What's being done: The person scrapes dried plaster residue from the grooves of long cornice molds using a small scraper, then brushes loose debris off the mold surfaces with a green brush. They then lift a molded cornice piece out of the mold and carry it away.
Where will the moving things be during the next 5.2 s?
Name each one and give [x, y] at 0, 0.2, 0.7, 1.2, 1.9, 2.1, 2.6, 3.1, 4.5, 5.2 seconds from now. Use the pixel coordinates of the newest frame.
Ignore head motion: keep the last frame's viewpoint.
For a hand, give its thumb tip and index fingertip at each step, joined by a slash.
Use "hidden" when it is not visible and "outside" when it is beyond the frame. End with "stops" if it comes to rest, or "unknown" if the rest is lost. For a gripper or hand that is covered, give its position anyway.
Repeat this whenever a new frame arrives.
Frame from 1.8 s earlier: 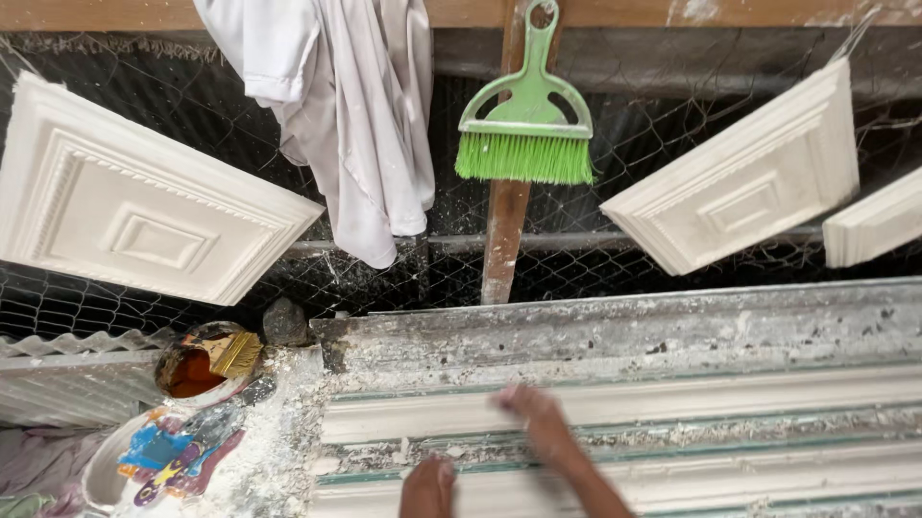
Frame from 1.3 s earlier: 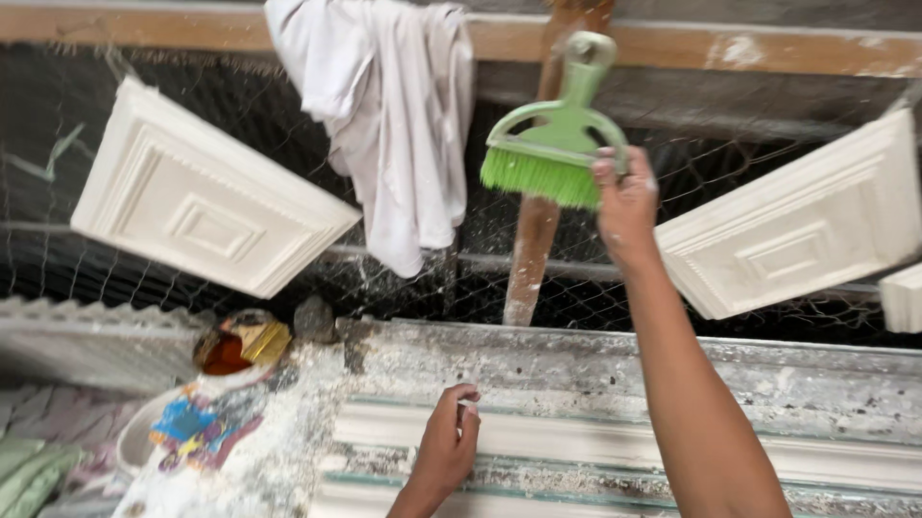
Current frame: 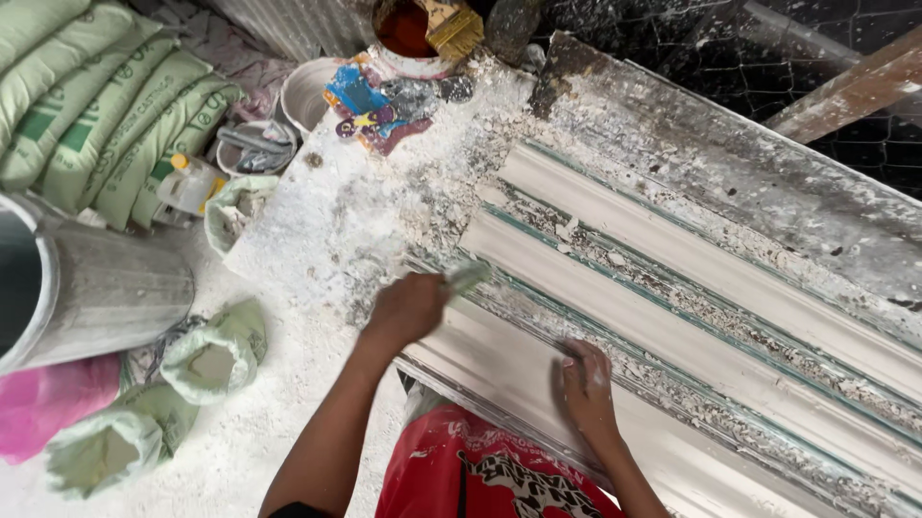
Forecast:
green hand brush: [465, 279] [375, 212] [408, 216] [463, 205] [461, 172] [543, 213] [626, 251] [647, 263] [515, 119] [668, 189]
left hand: [435, 294]/[433, 303] [392, 229]/[391, 242] [416, 233]/[409, 236] [459, 215]/[455, 231] [465, 186]/[464, 176] [516, 212]/[506, 218] [596, 251]/[578, 260] [611, 267]/[611, 268] [516, 129]/[502, 140] [641, 190]/[630, 193]
right hand: [564, 361]/[566, 343] [570, 362]/[581, 340] [578, 362]/[598, 340] [571, 362]/[586, 343] [567, 365]/[579, 346] [567, 367]/[579, 347] [565, 369]/[577, 351] [556, 368]/[571, 348] [676, 307]/[686, 286] [680, 308]/[698, 289]

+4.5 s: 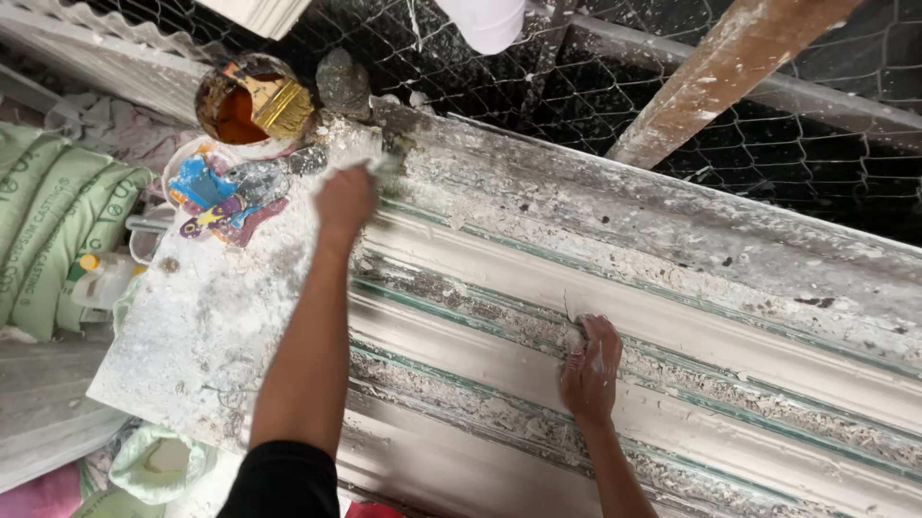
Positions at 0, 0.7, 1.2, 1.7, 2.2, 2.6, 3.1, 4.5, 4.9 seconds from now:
green hand brush: [380, 174] [546, 219] [594, 271] [520, 281] [349, 211] [364, 239] [519, 306] [466, 229] [556, 241]
left hand: [387, 182]/[378, 194] [525, 222]/[521, 223] [579, 260]/[574, 265] [502, 235]/[503, 231] [340, 188]/[332, 196] [365, 244]/[356, 243] [504, 292]/[500, 275] [467, 210]/[472, 214] [528, 239]/[515, 217]
right hand: [575, 343]/[582, 318] [582, 342]/[595, 319] [582, 341]/[595, 318] [582, 336]/[592, 317] [582, 331]/[592, 307] [582, 333]/[591, 312] [622, 339]/[641, 318] [679, 371]/[712, 354] [692, 379]/[722, 365]

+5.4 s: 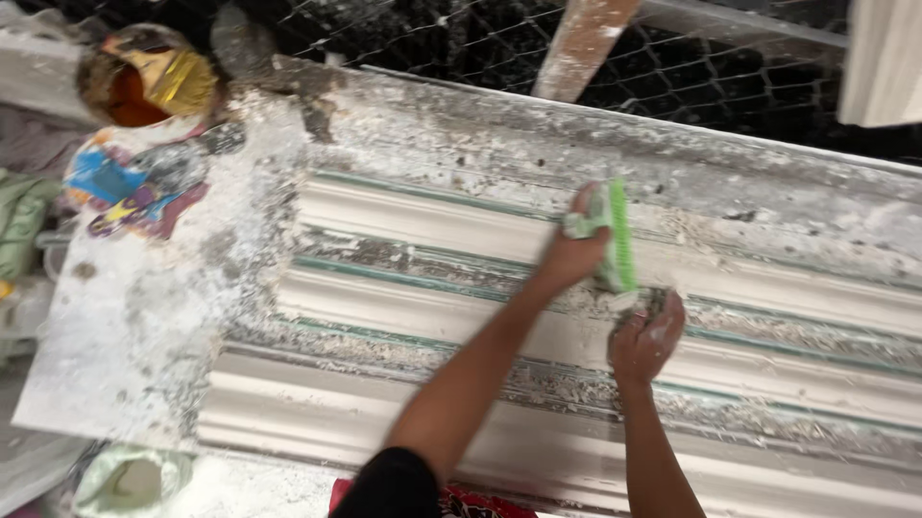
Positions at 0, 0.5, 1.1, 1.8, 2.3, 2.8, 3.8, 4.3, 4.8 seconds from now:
green hand brush: [608, 236] [440, 291] [304, 318] [435, 385] [192, 342] [277, 332] [423, 467] [372, 490] [694, 505]
left hand: [602, 226]/[590, 176] [451, 283]/[407, 242] [276, 301]/[264, 289] [417, 357]/[407, 320] [216, 333]/[217, 317] [278, 379]/[259, 333] [426, 498]/[412, 448] [401, 501]/[361, 458] [666, 511]/[655, 461]
right hand: [645, 307]/[671, 291] [626, 294]/[637, 278] [592, 374]/[600, 355] [573, 370]/[576, 345] [587, 414]/[584, 421] [605, 504]/[610, 495] outside/[607, 512] outside/[685, 502] outside/[762, 496]

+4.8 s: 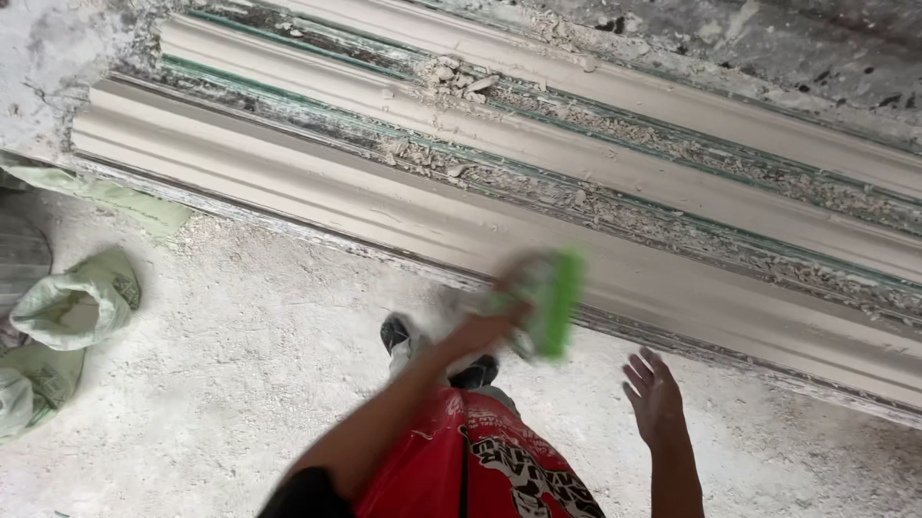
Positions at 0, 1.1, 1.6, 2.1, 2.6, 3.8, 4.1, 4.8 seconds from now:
green hand brush: [545, 304] [448, 242] [260, 151] [347, 131] [528, 222] [586, 218] [305, 40] [312, 47]
left hand: [515, 305]/[517, 266] [452, 233]/[438, 204] [242, 124]/[209, 107] [322, 125]/[332, 118] [503, 223]/[501, 179] [574, 191]/[576, 170] [285, 25]/[263, 15] [318, 36]/[282, 14]
right hand: [662, 361]/[642, 353] [582, 258]/[589, 247] [595, 252]/[616, 232] [597, 253]/[627, 233] [607, 254]/[628, 237] [596, 259]/[605, 248] stops

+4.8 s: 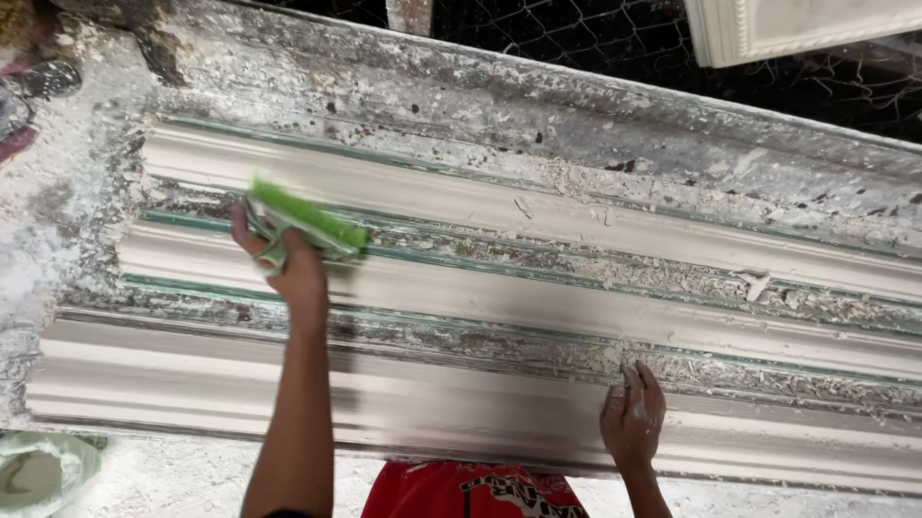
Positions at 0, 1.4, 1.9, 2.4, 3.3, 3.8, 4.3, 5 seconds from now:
green hand brush: [300, 227] [516, 251] [397, 166] [575, 192] [450, 139] [726, 234] [626, 200] [649, 224]
left hand: [307, 220]/[257, 193] [540, 256]/[501, 207] [410, 159]/[384, 130] [557, 188]/[538, 164] [443, 142]/[405, 107] [711, 224]/[706, 182] [632, 173]/[622, 165] [647, 211]/[621, 186]
right hand: [620, 388]/[627, 369] [615, 385]/[627, 363] [749, 360]/[750, 340] [719, 291]/[733, 267] [706, 289]/[719, 266] [717, 289]/[744, 268] [703, 291]/[740, 268] [713, 281]/[745, 257]

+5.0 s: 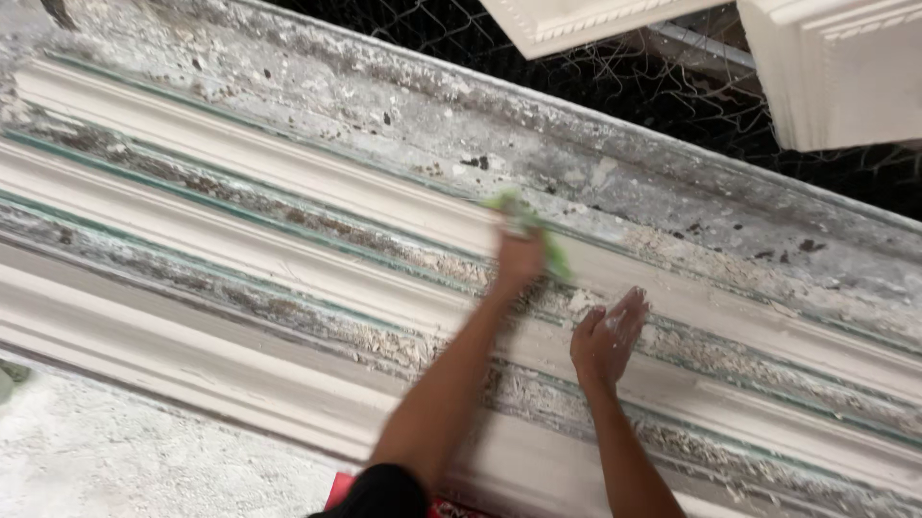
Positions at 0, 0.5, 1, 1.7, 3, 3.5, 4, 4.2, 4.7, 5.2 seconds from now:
green hand brush: [529, 236] [314, 229] [379, 215] [238, 217] [461, 354] [571, 474] [133, 396] [444, 443] [485, 475] outside
left hand: [523, 221]/[506, 194] [318, 212]/[294, 191] [355, 216]/[367, 206] [233, 230]/[219, 198] [454, 370]/[432, 293] [560, 448]/[558, 400] [136, 402]/[105, 371] [435, 446]/[406, 408] [456, 502]/[454, 437] outside/[730, 516]
right hand: [600, 310]/[639, 291] [595, 300]/[627, 281] [728, 434]/[766, 426] [635, 455]/[638, 452] [641, 484]/[678, 466] [637, 492]/[657, 473] outside outside outside outside

